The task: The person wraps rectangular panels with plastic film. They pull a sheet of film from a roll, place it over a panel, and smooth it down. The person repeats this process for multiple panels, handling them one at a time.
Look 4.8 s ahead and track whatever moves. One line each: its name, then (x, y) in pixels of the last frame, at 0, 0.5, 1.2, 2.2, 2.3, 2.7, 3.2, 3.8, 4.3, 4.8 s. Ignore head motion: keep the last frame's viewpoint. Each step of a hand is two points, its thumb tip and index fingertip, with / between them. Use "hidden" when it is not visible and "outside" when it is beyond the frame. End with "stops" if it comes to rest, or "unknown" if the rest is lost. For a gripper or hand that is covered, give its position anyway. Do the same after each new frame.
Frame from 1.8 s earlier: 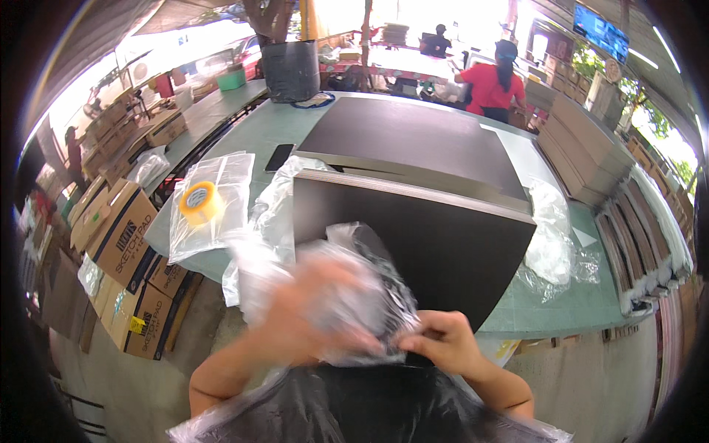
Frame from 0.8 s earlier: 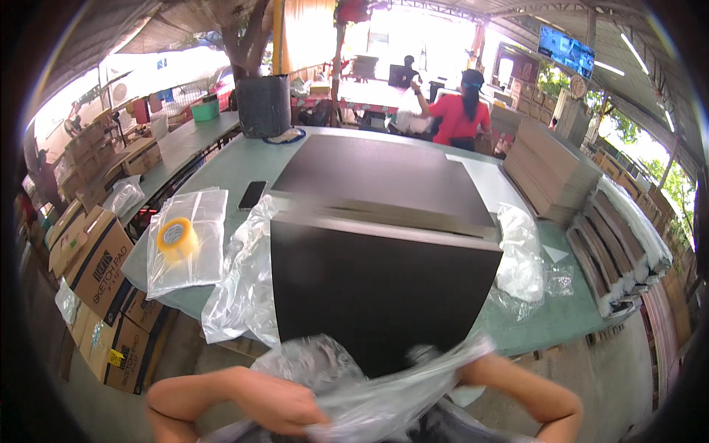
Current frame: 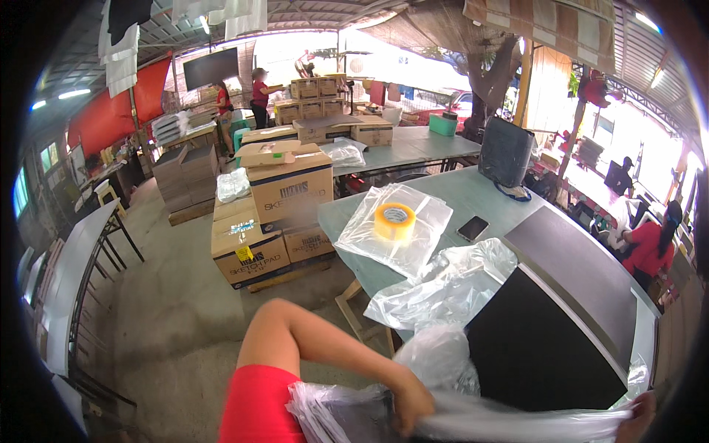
clear plastic sleeve: (521, 421) (571, 333) (556, 381) (578, 400) (588, 391) (581, 354) (612, 355) (576, 426) (557, 407) (535, 402)
black and white panel: (537, 349) (523, 380) (491, 406) (496, 406) (503, 402) (532, 364) stops
left hand: (408, 415)/(415, 408) (481, 271)/(516, 252) (431, 331)/(442, 326) (482, 307)/(494, 283) (485, 300)/(498, 275) (503, 268)/(498, 277) (514, 376)/(527, 351) outside (440, 366)/(439, 364) (408, 368)/(412, 362)
right hand: (591, 412)/(598, 399) (615, 419)/(629, 384) outside outside/(607, 438) unknown

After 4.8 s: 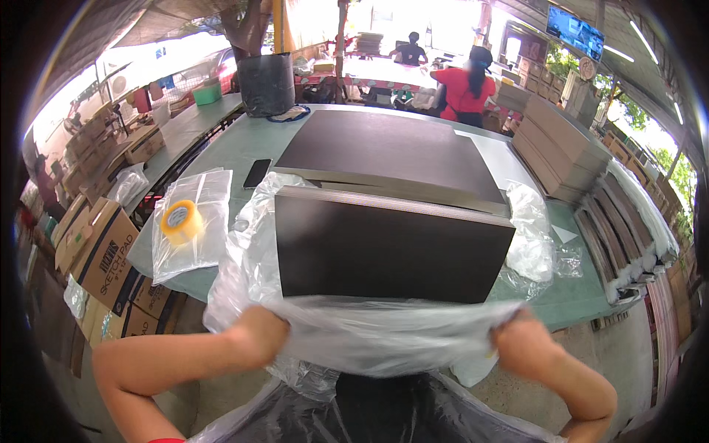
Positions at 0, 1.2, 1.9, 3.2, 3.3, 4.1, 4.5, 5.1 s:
clear plastic sleeve: (388, 336) (401, 274) (370, 336) (407, 425) stops
clear plastic sleeve: (305, 377) (305, 377) hidden (266, 369) (260, 366) (364, 368) (363, 336) (351, 330)
black and white panel: (388, 260) (393, 309) (366, 341) (405, 428) stops
left hand: (273, 350)/(274, 341) (268, 244)/(284, 209) (289, 366)/(292, 365) outside outside (398, 357)/(396, 353) (350, 303)/(350, 308) (383, 351)/(371, 346)
right hand: (507, 355)/(504, 345) (547, 283)/(544, 261) (435, 378)/(428, 381) (410, 379)/(412, 375) (411, 380)/(412, 375) (372, 379)/(366, 362) (397, 371)/(392, 359) (395, 331)/(394, 338)

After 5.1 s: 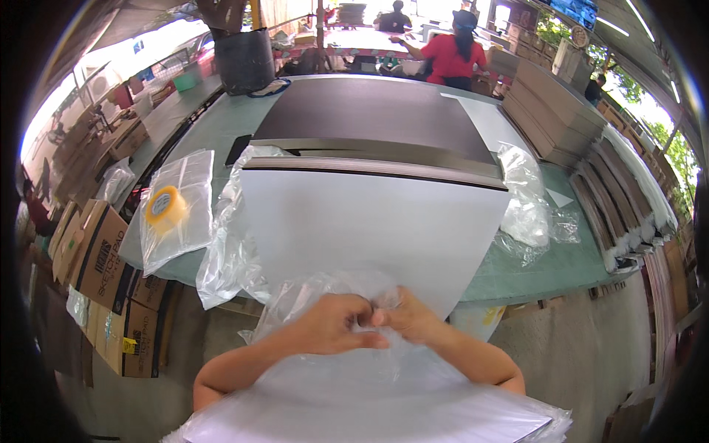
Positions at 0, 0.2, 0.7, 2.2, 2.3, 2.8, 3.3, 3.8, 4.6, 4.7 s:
clear plastic sleeve: (332, 305) (355, 310) (336, 286) (363, 264) (389, 331) (389, 346) (361, 220) (383, 319) (331, 398) (333, 390)
black and white panel: (371, 244) (371, 244) (371, 244) (371, 244) (371, 244) (371, 244) (379, 262) (391, 319) (340, 400) (341, 393)
left hand: (363, 326)/(351, 320) (272, 268)/(269, 278) (245, 262)/(242, 259) (349, 307)/(356, 300) (362, 359)/(366, 353) (273, 393)/(260, 374) (225, 212)/(241, 173) (274, 333)/(281, 331) (310, 354)/(311, 345) (290, 339)/(290, 330)
right hand: (375, 302)/(376, 309) (425, 268)/(416, 279) (430, 280)/(421, 297) (432, 228)/(428, 217) (445, 229)/(441, 219) (561, 207)/(564, 181) (533, 238)/(528, 205) (449, 324)/(442, 330) (409, 356)/(408, 351) (413, 352)/(414, 348)

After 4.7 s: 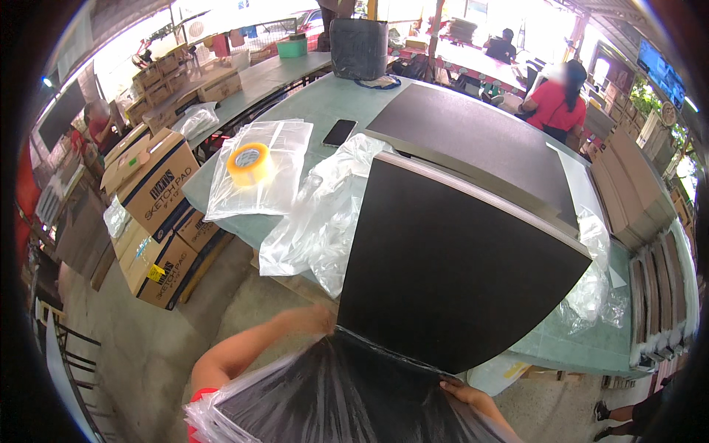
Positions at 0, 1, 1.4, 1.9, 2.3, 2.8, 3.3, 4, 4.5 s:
clear plastic sleeve: (354, 393) (353, 384) (365, 397) (441, 423) stops
clear plastic sleeve: (319, 208) (339, 151) (316, 215) (410, 282) (415, 339) (441, 269) (392, 335) (414, 294) (394, 297)
black and white panel: (354, 396) (352, 386) (364, 399) (456, 427) stops
left hand: (336, 332)/(338, 322) (319, 143)/(323, 153) (340, 315)/(342, 307) (399, 259)/(399, 261) (403, 313)/(410, 312) (391, 264)/(390, 274) (383, 278)/(383, 288) (369, 246)/(372, 256) (346, 235)/(342, 244)
right hand: (441, 383)/(441, 379) (440, 380)/(439, 375) (443, 383)/(442, 376) (505, 316)/(479, 303) (459, 355)/(449, 337) (443, 371)/(451, 320) (445, 409)/(436, 398) (506, 336)/(469, 321) (457, 334)/(455, 332)

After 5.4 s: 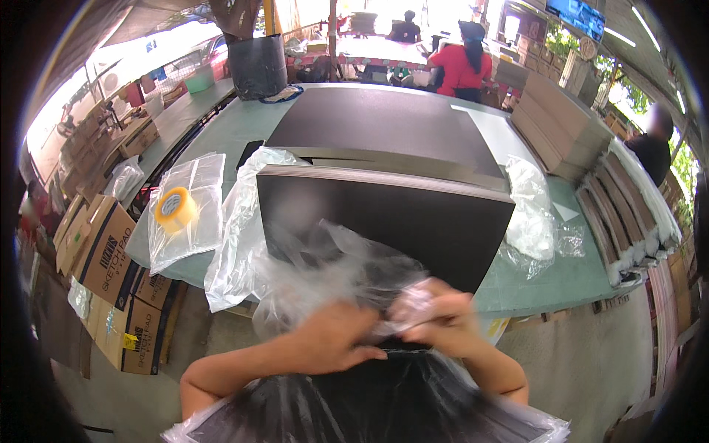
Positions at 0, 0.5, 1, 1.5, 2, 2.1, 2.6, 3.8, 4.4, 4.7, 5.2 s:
clear plastic sleeve: (338, 282) (372, 361) (399, 304) (409, 331) (467, 334) (421, 315) (392, 235) (382, 328) (360, 410) (344, 415) (370, 414)
black and white panel: (382, 238) (382, 238) (382, 238) (382, 238) (382, 238) (382, 238) (384, 277) (371, 334) (363, 410) (351, 410) (372, 417)
left hand: (358, 337)/(352, 318) (367, 331)/(372, 344) (286, 339)/(296, 325) (298, 396)/(303, 390) (323, 415)/(322, 406) (287, 331)/(285, 316) (237, 223)/(259, 184) (258, 324)/(263, 320) (269, 376)/(274, 359) (238, 381)/(256, 359) (286, 351)/(289, 343)
right hand: (420, 335)/(413, 316) (391, 396)/(379, 389) (473, 331)/(465, 323) (477, 290)/(482, 272) (573, 218)/(560, 213) (558, 221)/(555, 210) (532, 245)/(527, 219) (461, 352)/(446, 344) (456, 346)/(453, 345) (466, 389)/(462, 385) (454, 345)/(452, 344)

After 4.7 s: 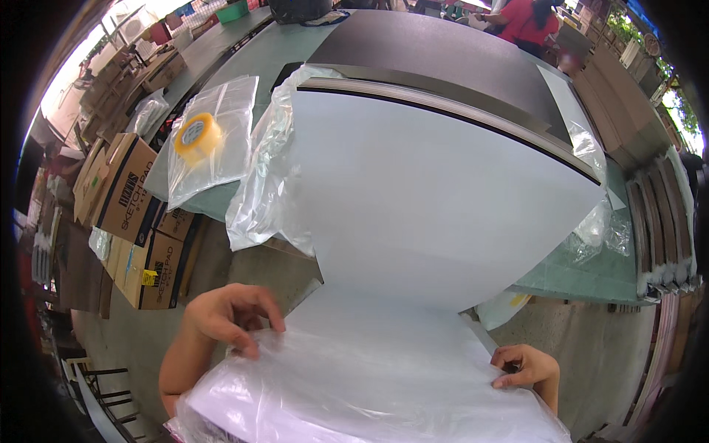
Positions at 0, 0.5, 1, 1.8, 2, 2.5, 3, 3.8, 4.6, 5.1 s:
clear plastic sleeve: (371, 393) (391, 379) (381, 375) (368, 375) (366, 366) (359, 363) (359, 363) (358, 346) (379, 362) (405, 396)
clear plastic sleeve: (269, 177) (269, 177) (269, 177) (269, 177) (269, 177) (269, 161) (265, 163) (280, 82) (121, 214) (481, 325)
black and white panel: (377, 382) (392, 379) (381, 375) (369, 377) (367, 368) (359, 365) (360, 365) (358, 348) (379, 362) (404, 398)
left hand: (254, 353)/(277, 325) (312, 301)/(316, 291) (316, 288)/(317, 276) (346, 327)/(349, 312) (318, 281)/(318, 272) (296, 197)/(303, 186) (297, 188)/(295, 185) (255, 22)/(267, 24) (245, 225)/(244, 196) (344, 266)/(356, 253)
right hand: (498, 374)/(494, 367) (489, 314)/(486, 312) (478, 315)/(477, 314) (434, 346)/(429, 329) (444, 324)/(444, 314) (441, 321)/(442, 313) (444, 320)/(443, 313) (444, 321)/(442, 312) (443, 323)/(444, 314) (557, 301)/(551, 274)

